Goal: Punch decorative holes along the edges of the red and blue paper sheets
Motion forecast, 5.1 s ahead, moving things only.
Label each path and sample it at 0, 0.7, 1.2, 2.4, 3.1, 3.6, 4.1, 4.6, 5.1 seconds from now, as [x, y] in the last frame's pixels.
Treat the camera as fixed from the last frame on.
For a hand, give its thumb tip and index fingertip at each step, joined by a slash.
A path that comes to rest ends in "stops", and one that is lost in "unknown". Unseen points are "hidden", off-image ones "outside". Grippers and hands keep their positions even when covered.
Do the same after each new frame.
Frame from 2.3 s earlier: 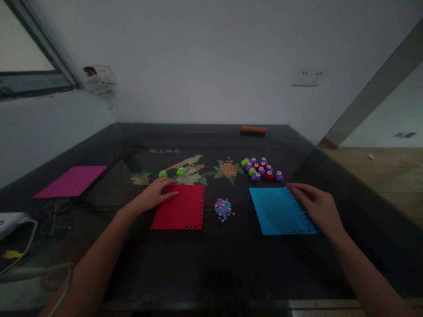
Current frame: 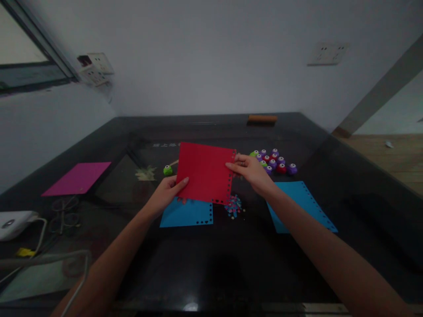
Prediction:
red paper sheet: [205, 173] [234, 188] [235, 188] [244, 176] [244, 177] [247, 173] [252, 170] [258, 165] [251, 168]
green craft punch: [168, 171] [168, 171] [168, 171] [168, 170] [172, 168] [219, 197] [222, 197] [228, 202] [230, 206]
left hand: [191, 179]/[188, 190] [215, 198]/[213, 211] [208, 193]/[210, 199] [172, 172]/[168, 167] [178, 169]/[173, 165] [219, 192]/[221, 192] [223, 201]/[225, 197] [230, 211]/[230, 200] [234, 215]/[235, 199]
right hand: [226, 165]/[229, 167] [245, 204]/[241, 202] [244, 203]/[243, 207] [249, 193]/[245, 192] [249, 193]/[245, 193] [252, 192]/[247, 190] [254, 189]/[250, 188] [257, 188]/[253, 187] [253, 192]/[249, 189]

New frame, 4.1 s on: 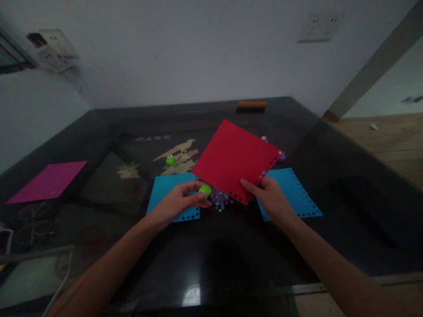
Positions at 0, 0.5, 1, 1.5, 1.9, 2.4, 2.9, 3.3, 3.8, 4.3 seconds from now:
green craft punch: [205, 191] [210, 197] [213, 201] [215, 201] [217, 202] stops
left hand: [207, 195]/[210, 190] [214, 205]/[215, 194] [217, 209]/[220, 192] [219, 208]/[221, 194] [222, 206]/[223, 198] [224, 208]/[224, 201] [222, 202]/[222, 196] [222, 201]/[223, 196] [223, 201]/[223, 193] [223, 201]/[223, 192]
right hand: [239, 180]/[235, 179] [241, 179]/[238, 179] [237, 184]/[233, 180] [236, 188]/[233, 184] [232, 191]/[230, 182] [230, 190]/[231, 176] stops

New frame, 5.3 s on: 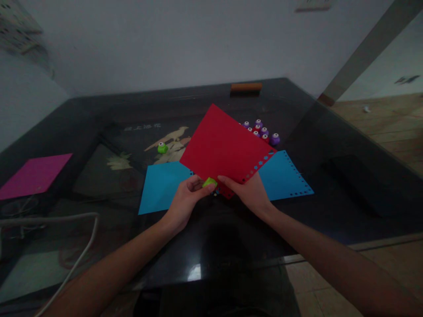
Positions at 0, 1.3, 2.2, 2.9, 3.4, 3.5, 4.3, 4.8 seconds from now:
red paper sheet: [224, 151] [224, 152] [228, 148] [235, 143] [237, 142] stops
left hand: [216, 185]/[216, 174] [217, 183]/[216, 173] [219, 187]/[216, 182] [213, 193]/[216, 177] [207, 192]/[218, 177] [206, 193]/[218, 177] [204, 189]/[217, 181] [207, 187]/[214, 174]
right hand: [220, 175]/[223, 157] [220, 175]/[223, 156] [223, 172]/[228, 153] [228, 168]/[232, 151] [230, 166]/[233, 151] [229, 166]/[233, 151] [229, 167]/[231, 155] [233, 164]/[233, 152]

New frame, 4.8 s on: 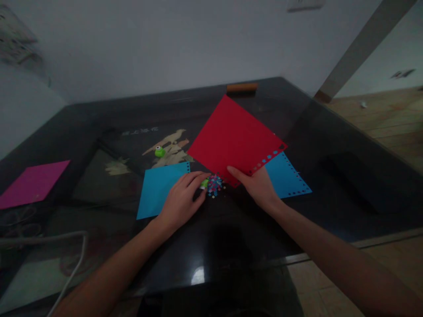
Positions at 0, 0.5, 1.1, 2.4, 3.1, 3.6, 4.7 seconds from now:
red paper sheet: [234, 142] [237, 141] [307, 132] [335, 126] [270, 165] [274, 170] [276, 173]
green craft punch: [204, 184] [201, 180] [200, 179] [233, 137] stops
left hand: [205, 189]/[212, 176] [203, 181]/[208, 174] [207, 185]/[206, 173] [233, 142]/[234, 132] [244, 171]/[244, 173] [252, 176]/[249, 178] [254, 190]/[257, 178]
right hand: [229, 166]/[229, 154] [234, 160]/[235, 148] [298, 152]/[298, 144] [322, 147]/[321, 142] [284, 178]/[275, 174] [294, 162]/[293, 159] [290, 160]/[292, 156]

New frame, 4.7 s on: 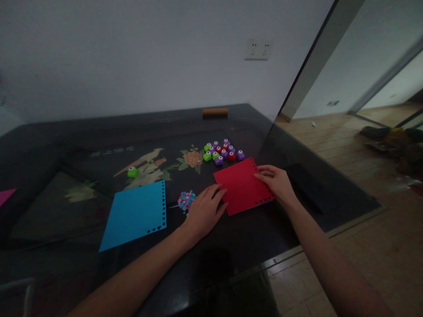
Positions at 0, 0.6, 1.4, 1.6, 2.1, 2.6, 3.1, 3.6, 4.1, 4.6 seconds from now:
left hand: [226, 203]/[228, 191] [225, 205]/[227, 192] [225, 205]/[228, 193] [225, 205]/[227, 192] [225, 205]/[228, 192] [219, 196]/[226, 187] [125, 187]/[130, 179] [121, 192]/[125, 185] [130, 204]/[127, 190] [129, 202]/[123, 191]
right hand: [254, 174]/[256, 170] [258, 177]/[258, 170] [258, 177]/[257, 172] [257, 177]/[256, 172] [258, 177]/[256, 173] [260, 175]/[258, 172] [257, 174]/[257, 172] [184, 183]/[180, 178] [157, 194]/[161, 182] [158, 189]/[160, 181]

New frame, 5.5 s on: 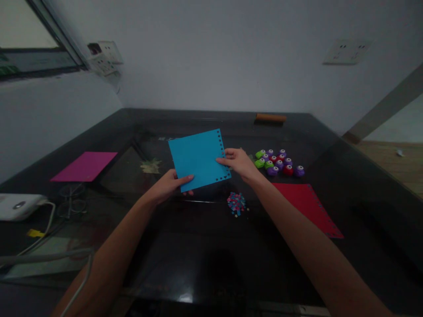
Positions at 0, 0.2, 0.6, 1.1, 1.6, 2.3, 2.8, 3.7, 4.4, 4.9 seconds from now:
blue paper sheet: [199, 159] [198, 159] [186, 147] [152, 140] [166, 143] [204, 161] [217, 170] [217, 170] [221, 175] [219, 176]
green craft punch: hidden hidden hidden hidden hidden [237, 184] [250, 192] [246, 197] stops
left hand: [196, 177]/[195, 179] [196, 178]/[195, 181] [191, 171]/[191, 174] [173, 157]/[173, 155] [180, 160]/[181, 160] [213, 182]/[213, 184] [223, 194]/[224, 201] [223, 198]/[221, 210] [226, 203]/[222, 212] [225, 203]/[222, 212]
right hand: [216, 160]/[217, 158] [215, 159]/[216, 156] [228, 138]/[222, 153] [189, 162]/[196, 159] [188, 164]/[194, 160] [233, 193]/[233, 175] [250, 196]/[248, 188] [245, 200]/[244, 195] stops

